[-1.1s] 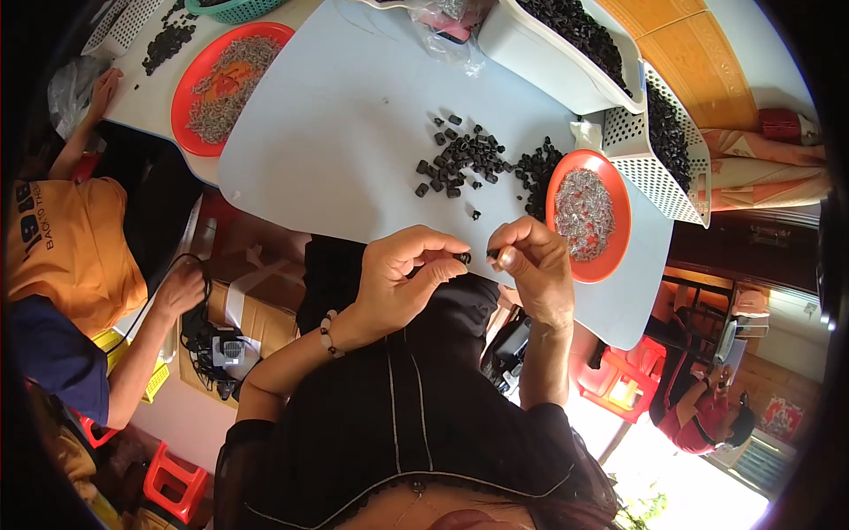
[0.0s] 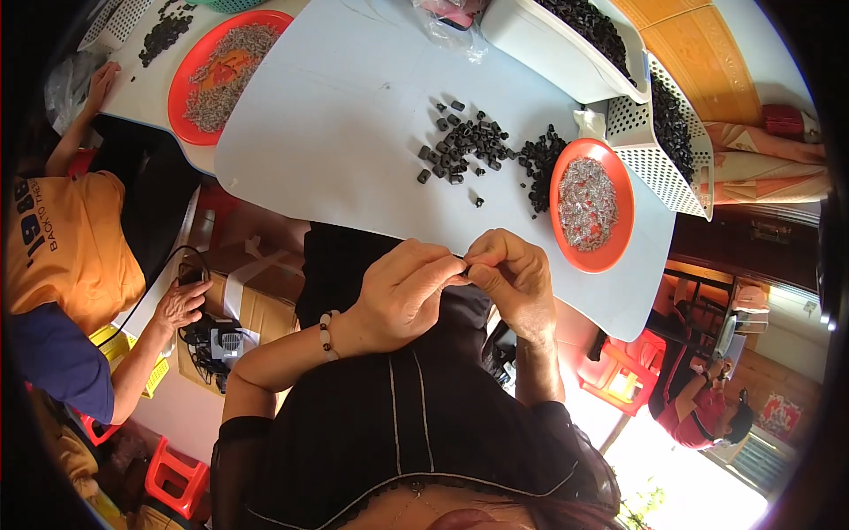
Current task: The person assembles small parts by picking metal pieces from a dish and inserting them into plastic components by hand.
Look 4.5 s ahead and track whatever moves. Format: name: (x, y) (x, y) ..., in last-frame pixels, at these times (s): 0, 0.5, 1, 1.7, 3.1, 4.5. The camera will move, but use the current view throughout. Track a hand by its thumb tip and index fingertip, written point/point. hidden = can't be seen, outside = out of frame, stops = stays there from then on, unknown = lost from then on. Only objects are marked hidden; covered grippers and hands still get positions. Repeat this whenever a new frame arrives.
black plastic cap: (466, 269) (463, 264) (461, 261) (468, 270) (467, 274) (492, 167)
left hand: (447, 269)/(461, 261) (453, 267)/(456, 258) (456, 266)/(456, 257) (457, 271)/(460, 261) (468, 276)/(463, 262) (445, 245)/(453, 235)
right hand: (469, 272)/(474, 271) (469, 274)/(474, 261) (481, 262)/(487, 250) (483, 271)/(480, 272) (485, 272)/(458, 264) (506, 176)/(508, 163)

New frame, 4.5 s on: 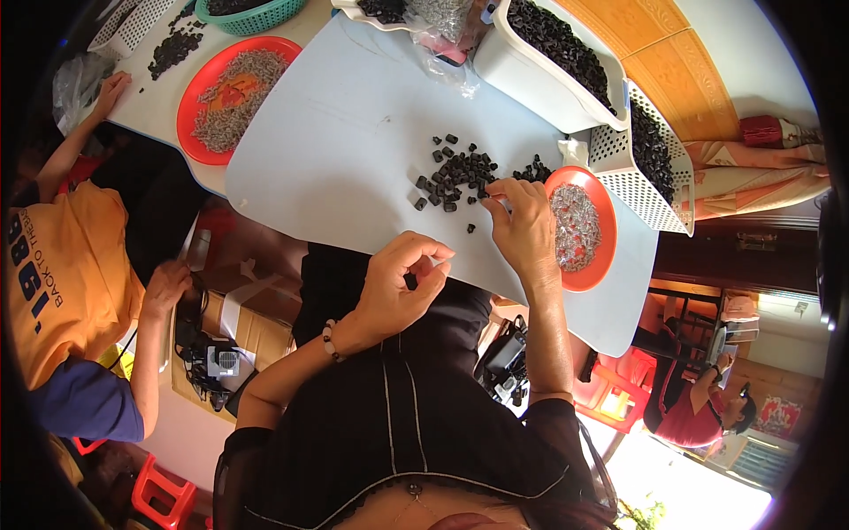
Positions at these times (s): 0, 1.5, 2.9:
left hand: (440, 266)/(448, 257) (441, 264)/(445, 261) (496, 251)/(495, 232)
right hand: (495, 202)/(497, 191) (562, 220)/(566, 217) (517, 235)/(509, 241)

